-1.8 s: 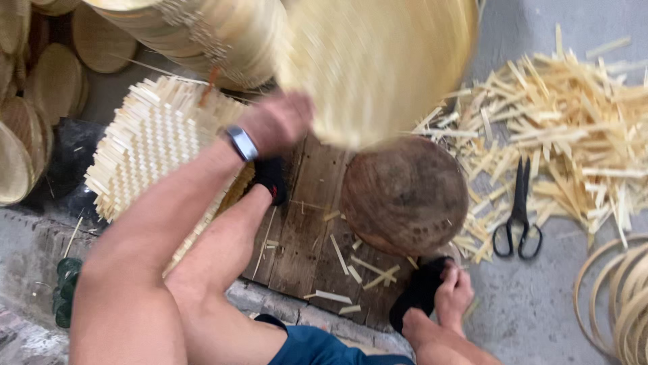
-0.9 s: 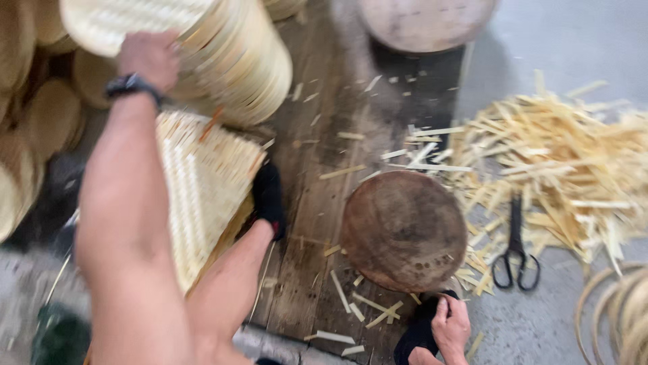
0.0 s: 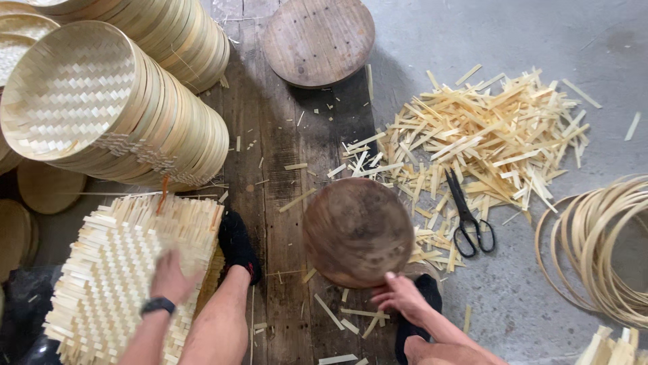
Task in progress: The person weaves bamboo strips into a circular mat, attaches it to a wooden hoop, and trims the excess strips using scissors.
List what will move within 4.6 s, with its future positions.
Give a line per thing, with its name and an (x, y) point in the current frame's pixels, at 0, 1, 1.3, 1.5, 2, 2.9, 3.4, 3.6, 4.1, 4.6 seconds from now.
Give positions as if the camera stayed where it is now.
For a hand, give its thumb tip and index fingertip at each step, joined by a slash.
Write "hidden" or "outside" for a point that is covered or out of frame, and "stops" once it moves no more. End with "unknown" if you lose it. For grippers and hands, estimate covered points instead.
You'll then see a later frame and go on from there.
square woven bamboo mat: (132, 279) (175, 232) (318, 241) (331, 236) (329, 228) stops
dark round wooden mold: (357, 232) (343, 230) hidden hidden hidden hidden hidden hidden hidden hidden
left hand: (201, 266)/(172, 244) (183, 307)/(190, 286) (331, 321)/(334, 306) (341, 322)/(341, 312) (307, 270)/(276, 251) (324, 306)/(335, 258) (324, 310)/(332, 255) (312, 318)/(326, 256) (315, 315)/(325, 256) (330, 309)/(330, 254)
right hand: (390, 274)/(383, 284) (393, 277)/(387, 280) (434, 250)/(406, 256) (407, 258)/(400, 258) (377, 256)/(390, 236) (366, 259)/(381, 238) (363, 258)/(382, 236) (356, 293)/(361, 255) (358, 307)/(349, 272) (358, 304)/(348, 269)

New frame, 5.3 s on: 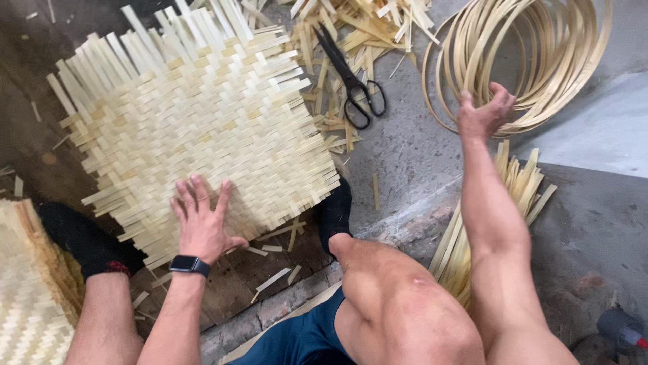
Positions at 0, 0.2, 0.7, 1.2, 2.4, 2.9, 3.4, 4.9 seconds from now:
thin bamboo hoop: hidden hidden (530, 61) (561, 60) (375, 83) (183, 114) (177, 123) (206, 166)
left hand: (246, 244)/(227, 180) (243, 240)/(229, 178) (247, 229)/(233, 176) (249, 222)/(234, 173) (254, 258)/(260, 212) (51, 198)/(80, 186) (60, 205)/(101, 196) (50, 192)/(95, 193)
right hand: (464, 92)/(490, 85) (472, 98)/(488, 97) (500, 101)/(507, 99) (537, 96)/(550, 103) (425, 238)/(395, 204) outside/(304, 32) (310, 15)/(302, 58) (291, 66)/(294, 99)

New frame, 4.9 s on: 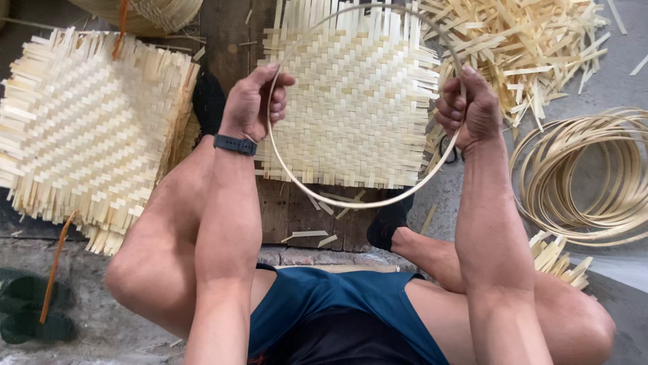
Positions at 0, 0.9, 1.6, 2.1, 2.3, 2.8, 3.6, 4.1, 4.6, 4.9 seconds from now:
square woven bamboo mat: (349, 99) (349, 99) (349, 99) (349, 99) (349, 99) (349, 99) (349, 99) (359, 100) (364, 98) (355, 106)
thin bamboo hoop: (367, 104) (364, 75) (336, 104) (336, 113) (336, 115) (341, 117) (339, 117) (350, 124) (351, 121) (346, 123)
left hand: (269, 63)/(283, 83) (251, 86)/(274, 97) (267, 110)/(261, 97) (272, 123)/(269, 116) (274, 126)/(268, 120) (287, 117)/(282, 109) (285, 116)/(280, 107) (337, 67)/(336, 44) (362, 48)/(362, 42) (362, 45)/(355, 48)
right hand: (464, 70)/(451, 92) (472, 66)/(458, 101) (406, 105)/(408, 104) (399, 118)/(402, 114) (401, 121)/(403, 118) (410, 116)/(412, 115) (407, 117)/(412, 114) (331, 177)/(335, 143) (341, 142)/(334, 128) (375, 54)/(374, 60)

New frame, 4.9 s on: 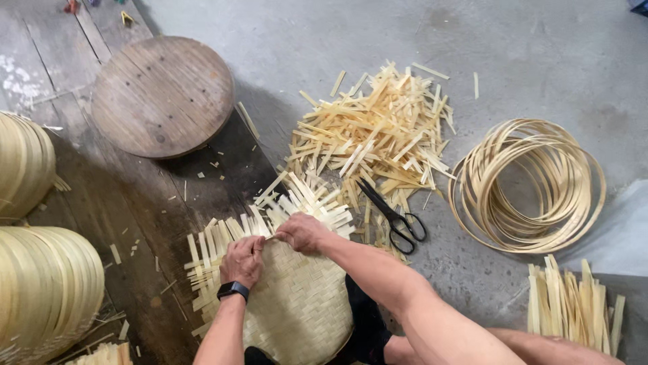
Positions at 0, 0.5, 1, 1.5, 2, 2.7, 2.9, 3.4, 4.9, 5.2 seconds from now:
square woven bamboo mat: (289, 289) (291, 288) (294, 287) (294, 288) (295, 293) (285, 285) (268, 272) (287, 284) outside outside
thin bamboo hoop: (296, 299) (294, 295) (299, 292) (296, 293) (297, 295) (285, 287) (268, 275) (288, 287) hidden hidden
left hand: (263, 238)/(261, 239) (264, 233)/(262, 245) (267, 228)/(263, 236) (239, 253)/(230, 261) (229, 270)/(232, 283) (218, 294)/(221, 292) (204, 313)/(197, 312) (225, 306)/(228, 308) (201, 337)/(176, 336) (278, 277)/(261, 257)
right hand: (278, 237)/(282, 237) (298, 230)/(292, 229) (306, 225)/(317, 234) (309, 222)/(314, 236) (320, 225)/(325, 245) (323, 227)/(330, 221) (341, 223)/(343, 218) (336, 258)/(346, 249) (334, 290)/(346, 278) (328, 310)/(341, 289)

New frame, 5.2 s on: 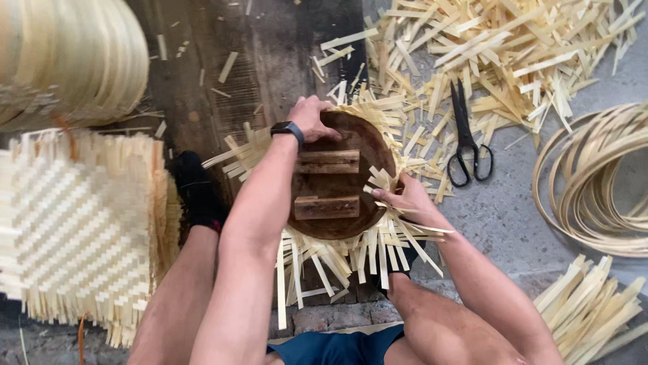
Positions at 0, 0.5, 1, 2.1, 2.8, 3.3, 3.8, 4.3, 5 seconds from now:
dark round wooden mold: (334, 174) (329, 175) (330, 161) (321, 159) stops
long bent bamboo strip: hidden hidden hidden (441, 140) (327, 165) (322, 165) (402, 183) (389, 208) hidden
long bent bamboo strip: hidden hidden hidden hidden (265, 220) (202, 269) (252, 178) (305, 168) (305, 170)
left hand: (338, 132)/(328, 96) (339, 154)/(322, 127) (347, 209)/(344, 186) (305, 218)/(275, 212) (285, 252)/(282, 258) (235, 271)/(246, 267) (265, 190)/(265, 194) (299, 175)/(293, 180) (303, 173)/(295, 176)
right hand: (374, 195)/(393, 178) (388, 205)/(400, 192) (488, 207)/(475, 198) (416, 190)/(417, 178) (321, 200)/(341, 174) (322, 199)/(344, 173) (418, 226)/(412, 220) (428, 228)/(424, 225) (461, 261)/(454, 258)

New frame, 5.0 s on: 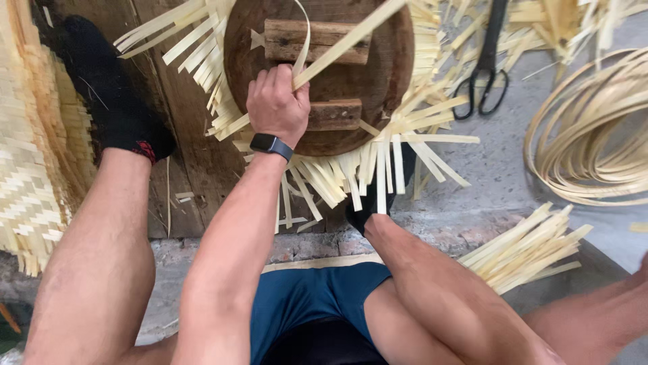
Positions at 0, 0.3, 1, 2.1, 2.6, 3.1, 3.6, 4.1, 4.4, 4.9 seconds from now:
square woven bamboo mat: (329, 170) (329, 170) (329, 170) (310, 171) (312, 168) (276, 165) (329, 157) (329, 165) (313, 166) (291, 170)
dark round wooden mold: (319, 63) (319, 63) (319, 63) (320, 65) (323, 60) (328, 60) (321, 50) (330, 55) (330, 61) (329, 69)
black scissors: (486, 66) (486, 66) (486, 66) (471, 73) (462, 116) (423, 82) (430, 73) (440, 61) (440, 60) (432, 58)
long bent bamboo strip: (309, 71) (502, 166) outside hidden hidden hidden hidden hidden hidden hidden
left hand: (306, 75)/(293, 78) (423, 140)/(418, 107) (532, 319)/(549, 267) outside outside (367, 95)/(317, 66) (356, 122)/(342, 97) (352, 126)/(340, 104) (343, 130)/(334, 106) (330, 133)/(326, 112)
right hand: (478, 207)/(470, 203) (452, 205)/(436, 199) (637, 312)/(619, 300) (460, 109)/(485, 88) (446, 133)/(461, 129) (425, 114)/(440, 99) (427, 100)/(454, 92) (441, 81)/(463, 82) (457, 73)/(466, 83) (447, 66)/(462, 72)

